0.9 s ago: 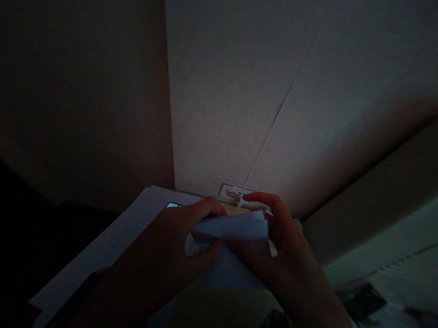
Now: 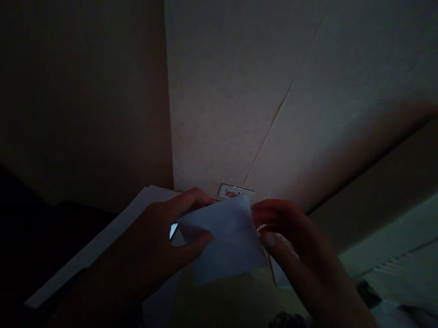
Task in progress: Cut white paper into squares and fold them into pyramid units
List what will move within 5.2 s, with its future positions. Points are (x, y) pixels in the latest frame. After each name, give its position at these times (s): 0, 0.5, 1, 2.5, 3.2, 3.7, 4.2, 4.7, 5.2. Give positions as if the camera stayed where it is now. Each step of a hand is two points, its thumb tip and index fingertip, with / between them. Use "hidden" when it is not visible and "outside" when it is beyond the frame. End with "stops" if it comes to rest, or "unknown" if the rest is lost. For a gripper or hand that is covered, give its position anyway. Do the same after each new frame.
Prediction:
folded white paper square: (224, 239) (230, 227) (236, 237) (231, 233) (232, 238) (232, 239) (232, 239) (225, 223) (234, 241)
left hand: (211, 231)/(217, 217) (212, 214)/(222, 202) (234, 238)/(241, 202) (231, 236)/(244, 240) (231, 240)/(232, 244) (226, 224)/(230, 248) (231, 235)/(241, 249) (220, 222)/(217, 218) (226, 227)/(214, 243)
right hand: (254, 231)/(254, 215) (250, 217)/(244, 235) (243, 218)/(240, 232) (243, 224)/(241, 223) (245, 223)/(244, 235) (248, 224)/(246, 235) (241, 229)/(241, 239) (240, 233)/(235, 236) (247, 233)/(248, 250)

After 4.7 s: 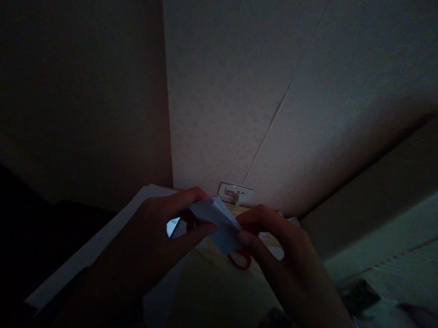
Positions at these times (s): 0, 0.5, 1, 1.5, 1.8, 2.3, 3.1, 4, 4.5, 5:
folded white paper square: (221, 222) (229, 241) (227, 242) (228, 242) (229, 241) (225, 246) (230, 232) (217, 231) (218, 228) (220, 241)
left hand: (216, 222)/(213, 217) (221, 227)/(209, 243) (218, 223)/(212, 250) (218, 221)/(219, 251) (220, 225)/(220, 251) (219, 222)/(216, 253) (213, 214)/(217, 231) (194, 209)/(188, 227) (207, 218)/(210, 218) (205, 232)/(208, 238)
right hand: (235, 233)/(230, 236) (241, 233)/(242, 249) (237, 230)/(240, 239) (241, 229)/(244, 239) (240, 227)/(244, 243) (247, 220)/(241, 243) (241, 226)/(235, 242) (262, 226)/(262, 237) (245, 228)/(242, 238) (245, 235)/(246, 251)

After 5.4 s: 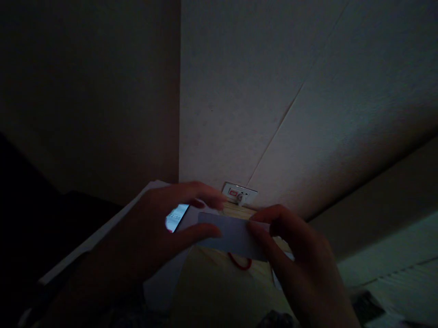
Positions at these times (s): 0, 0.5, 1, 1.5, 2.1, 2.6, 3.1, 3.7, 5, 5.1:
folded white paper square: (233, 235) (225, 213) (227, 221) (228, 226) (224, 231) (226, 223) (223, 245) (218, 255) (219, 243) (221, 240)
left hand: (218, 221)/(220, 206) (218, 226)/(230, 197) (221, 243)/(234, 201) (219, 246)/(228, 199) (220, 221)/(220, 188) (210, 206)/(207, 201) (215, 214)/(225, 212) (227, 229)/(235, 187) (230, 218)/(227, 184) (230, 220)/(225, 183)
right hand: (253, 222)/(249, 234) (255, 221)/(252, 234) (240, 234)/(243, 202) (241, 230)/(239, 208) (247, 223)/(245, 240) (248, 224)/(256, 249) (244, 232)/(244, 221) (231, 234)/(235, 247) (231, 232)/(244, 253) (234, 230)/(245, 250)

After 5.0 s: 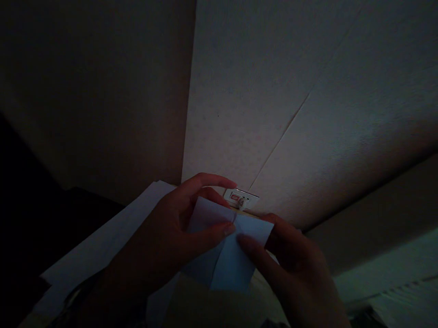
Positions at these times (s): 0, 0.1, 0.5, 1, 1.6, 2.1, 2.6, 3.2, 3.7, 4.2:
folded white paper square: (227, 246) (229, 243) (232, 227) (239, 221) (244, 221) (245, 220) (246, 224) (250, 222) (249, 224) (247, 232)
left hand: (238, 223)/(235, 191) (238, 224)/(234, 189) (239, 221)/(227, 179) (239, 234)/(226, 181) (238, 236)/(228, 182) (242, 236)/(228, 181) (238, 244)/(226, 182) (236, 242)/(230, 185) (236, 247)/(229, 188) (226, 239)/(232, 188)
right hand: (238, 236)/(250, 257) (241, 234)/(250, 254) (229, 245)/(232, 223) (229, 244)/(225, 235) (233, 241)/(229, 234) (236, 239)/(232, 231) (241, 232)/(235, 226) (245, 232)/(238, 232) (244, 234)/(238, 231) (257, 225)/(261, 242)

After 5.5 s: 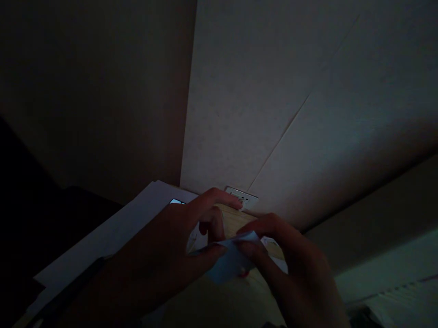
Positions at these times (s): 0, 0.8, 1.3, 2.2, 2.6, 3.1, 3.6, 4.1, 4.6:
folded white paper square: (231, 255) (231, 256) (231, 258) (227, 254) (225, 251) (226, 253) (225, 250) (220, 244) (221, 245)
left hand: (231, 245)/(242, 216) (227, 232)/(233, 219) (220, 234)/(229, 231) (212, 232)/(222, 230) (213, 229)/(216, 225) (213, 228)/(216, 225) (212, 227)/(213, 224) (208, 226)/(209, 221) (206, 222)/(208, 221)
right hand: (241, 241)/(238, 248) (247, 238)/(242, 243) (255, 234)/(246, 245) (256, 236)/(249, 243) (250, 236)/(248, 243) (258, 235)/(248, 241) stops

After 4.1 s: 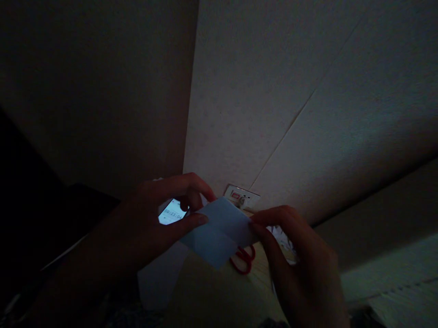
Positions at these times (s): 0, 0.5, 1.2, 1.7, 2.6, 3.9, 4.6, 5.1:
folded white paper square: (220, 231) (221, 233) (219, 228) (220, 237) (216, 248) (221, 242) (223, 251) (223, 254)
left hand: (207, 213)/(209, 208) (205, 209)/(207, 208) (204, 209)/(206, 202) (211, 217)/(221, 201) (217, 218)/(222, 205) (231, 228)/(241, 196) (220, 215)/(227, 220) (219, 214)/(220, 229)
right hand: (259, 226)/(251, 232) (260, 226)/(251, 231) (261, 224)/(254, 231) (242, 230)/(242, 236) (245, 230)/(242, 237) (242, 232)/(237, 236) (250, 230)/(246, 241) (249, 232)/(247, 243)

